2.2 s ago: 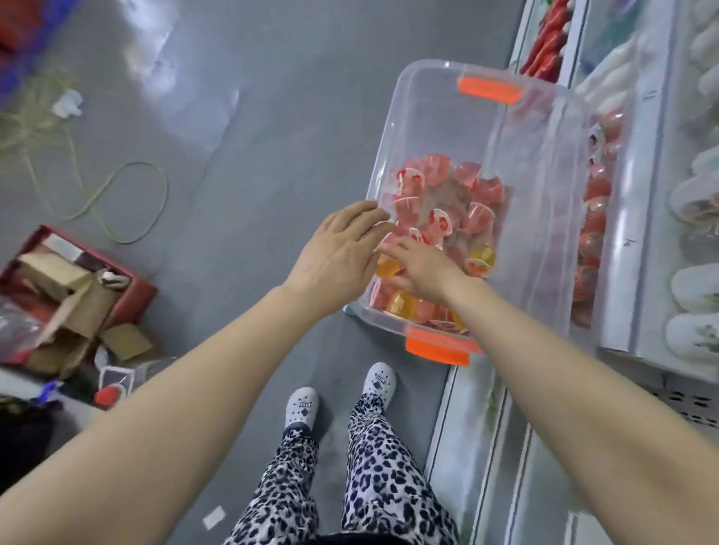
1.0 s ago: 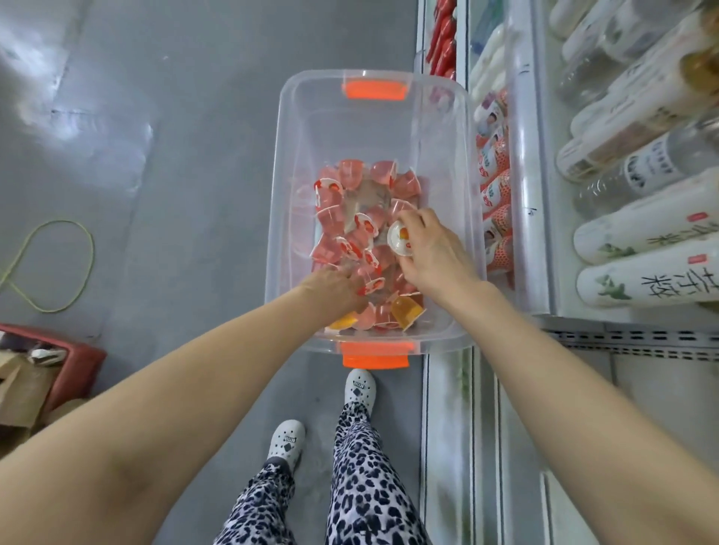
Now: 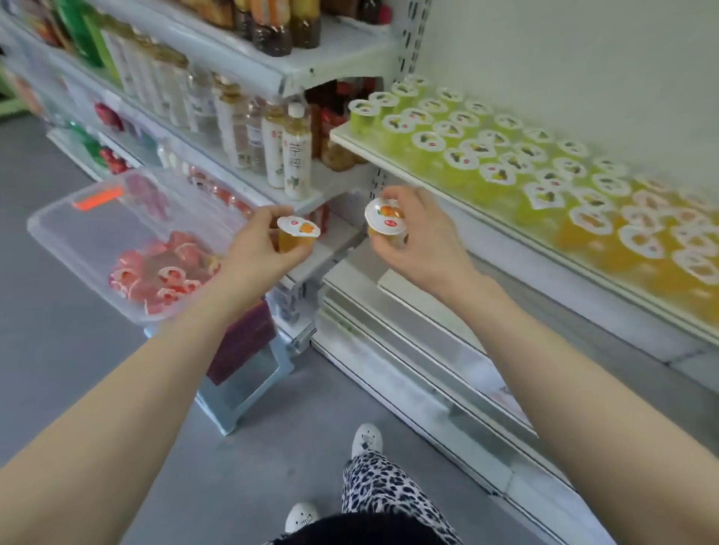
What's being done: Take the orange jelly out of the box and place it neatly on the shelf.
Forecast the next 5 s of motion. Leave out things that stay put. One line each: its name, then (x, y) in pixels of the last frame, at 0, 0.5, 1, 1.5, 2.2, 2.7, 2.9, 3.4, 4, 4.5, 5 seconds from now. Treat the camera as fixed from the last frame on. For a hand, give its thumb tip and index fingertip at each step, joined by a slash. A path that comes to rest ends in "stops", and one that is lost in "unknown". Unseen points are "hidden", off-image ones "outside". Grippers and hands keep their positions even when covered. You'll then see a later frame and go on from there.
orange jelly cup: (385, 218) outside outside outside outside outside outside outside hidden hidden hidden
orange jelly cup: (295, 231) (620, 234) outside outside outside outside stops
left hand: (312, 247)/(295, 215) (628, 254)/(625, 204) outside outside outside outside outside (650, 257)/(631, 220) (257, 246)/(247, 220) (144, 268)/(140, 261) (148, 266)/(144, 264)
right hand: (378, 235)/(383, 198) outside outside outside outside outside outside outside (325, 241)/(323, 208) (223, 242)/(213, 226) (212, 257)/(209, 259)

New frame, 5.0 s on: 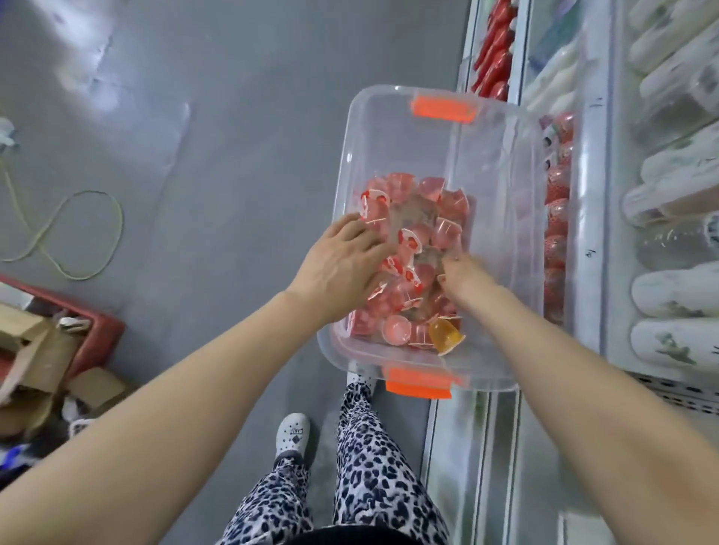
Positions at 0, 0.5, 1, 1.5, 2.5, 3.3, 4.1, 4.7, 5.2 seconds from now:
orange jelly cup: (441, 293) (439, 270) (480, 212) (487, 221) outside hidden hidden hidden hidden
orange jelly cup: (445, 335) (445, 335) (445, 341) (426, 322) outside hidden hidden hidden hidden
left hand: (384, 268)/(386, 253) (386, 268)/(379, 261) (438, 327)/(460, 326) (414, 316)/(450, 291) outside unknown
right hand: (451, 274)/(448, 264) (447, 271)/(435, 255) (462, 221)/(480, 200) (473, 233)/(487, 204) outside unknown

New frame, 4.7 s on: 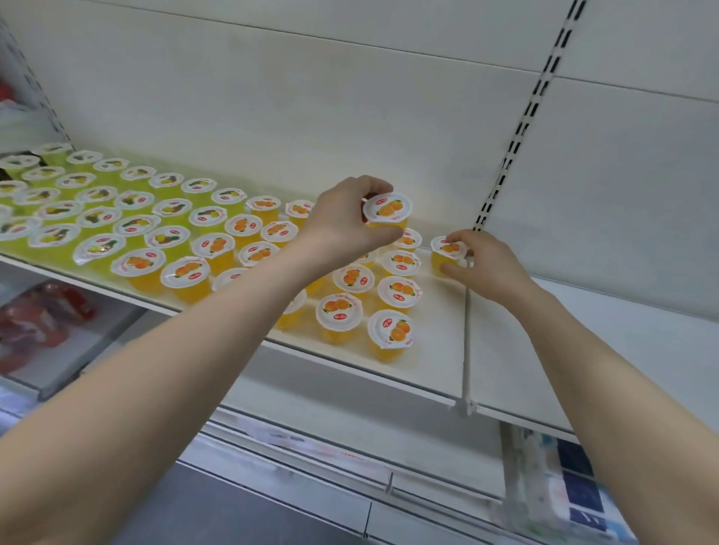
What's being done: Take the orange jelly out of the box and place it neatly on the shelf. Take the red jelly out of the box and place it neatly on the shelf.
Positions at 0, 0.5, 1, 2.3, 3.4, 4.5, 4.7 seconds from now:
orange jelly cup: (386, 211) (453, 281) (445, 280) stops
left hand: (401, 229)/(391, 187) (458, 292)/(452, 259) (455, 284)/(440, 251) outside outside outside outside
right hand: (441, 266)/(447, 244) (504, 261)/(498, 240) (493, 240)/(490, 215) outside outside outside outside

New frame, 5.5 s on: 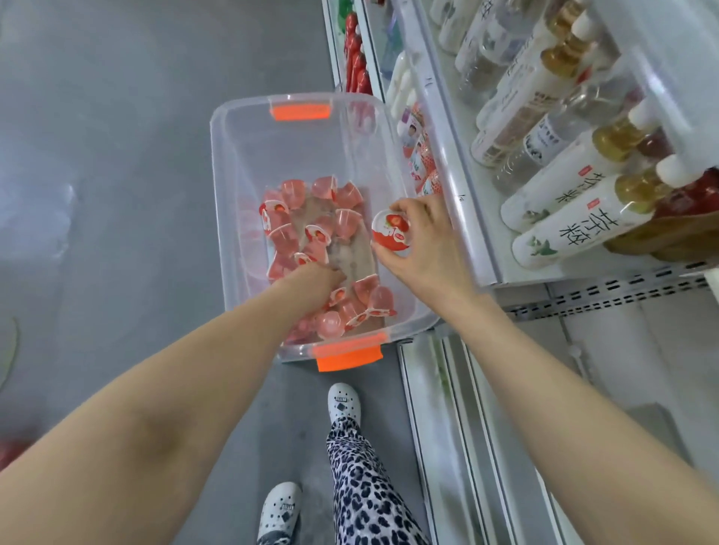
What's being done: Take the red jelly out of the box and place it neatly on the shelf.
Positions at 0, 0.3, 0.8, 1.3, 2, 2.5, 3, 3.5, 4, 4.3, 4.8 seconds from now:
red jelly cup: (390, 229) (406, 212) (459, 281) outside hidden hidden hidden hidden hidden hidden hidden
red jelly cup: hidden hidden (330, 256) outside hidden hidden hidden hidden hidden hidden hidden
left hand: (321, 291)/(336, 281) (321, 283)/(336, 267) (340, 286)/(328, 236) outside unknown
right hand: (372, 243)/(394, 212) (386, 226)/(404, 196) (428, 284)/(462, 247) outside unknown

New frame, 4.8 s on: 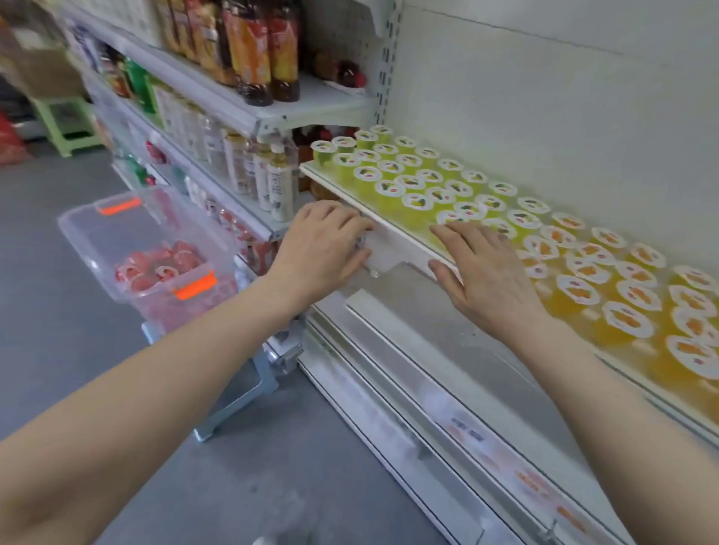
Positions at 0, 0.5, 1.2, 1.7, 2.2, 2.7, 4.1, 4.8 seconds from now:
red jelly cup: hidden hidden (154, 279) (174, 283) (167, 234) (163, 227) (379, 227) outside
red jelly cup: hidden hidden hidden hidden hidden hidden (296, 239) outside
left hand: (366, 253)/(362, 229) (122, 269)/(120, 260) (109, 279)/(107, 269) (107, 274)/(104, 264) (142, 276)/(143, 268) (160, 277)/(164, 275) (307, 252)/(310, 227) outside
right hand: (435, 260)/(441, 230) (215, 266)/(217, 247) (174, 272)/(148, 276) (188, 282)/(170, 274) (163, 241)/(168, 226) (160, 235)/(162, 213) (366, 241)/(381, 206) outside

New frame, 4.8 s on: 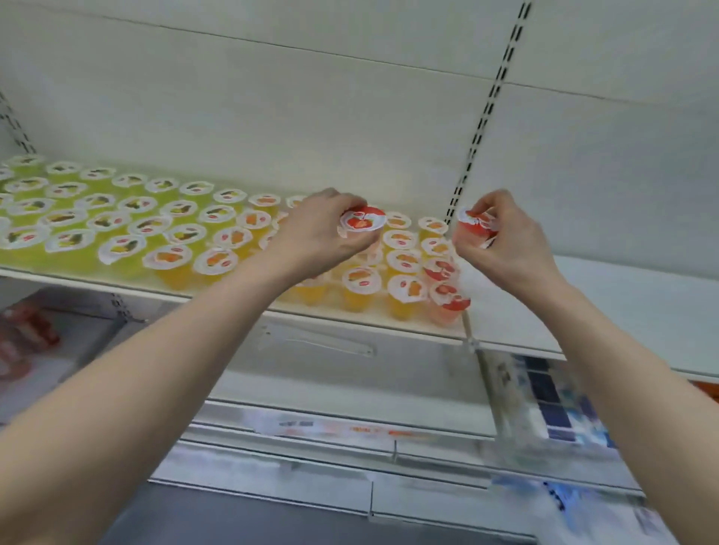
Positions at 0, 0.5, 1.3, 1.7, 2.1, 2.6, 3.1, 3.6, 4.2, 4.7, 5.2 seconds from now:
red jelly cup: (362, 221) (415, 207) (494, 228) (487, 252) (489, 254) (489, 254) hidden hidden hidden hidden hidden
left hand: (378, 234)/(367, 207) (427, 213)/(407, 190) (501, 241)/(485, 218) (498, 259)/(482, 241) (487, 237)/(466, 217) (259, 243)/(247, 213) outside outside outside outside outside
right hand: (459, 235)/(475, 216) (466, 245)/(471, 231) (501, 244)/(498, 213) (513, 244)/(510, 213) (505, 227)/(502, 196) (330, 228)/(324, 192) outside outside outside outside outside

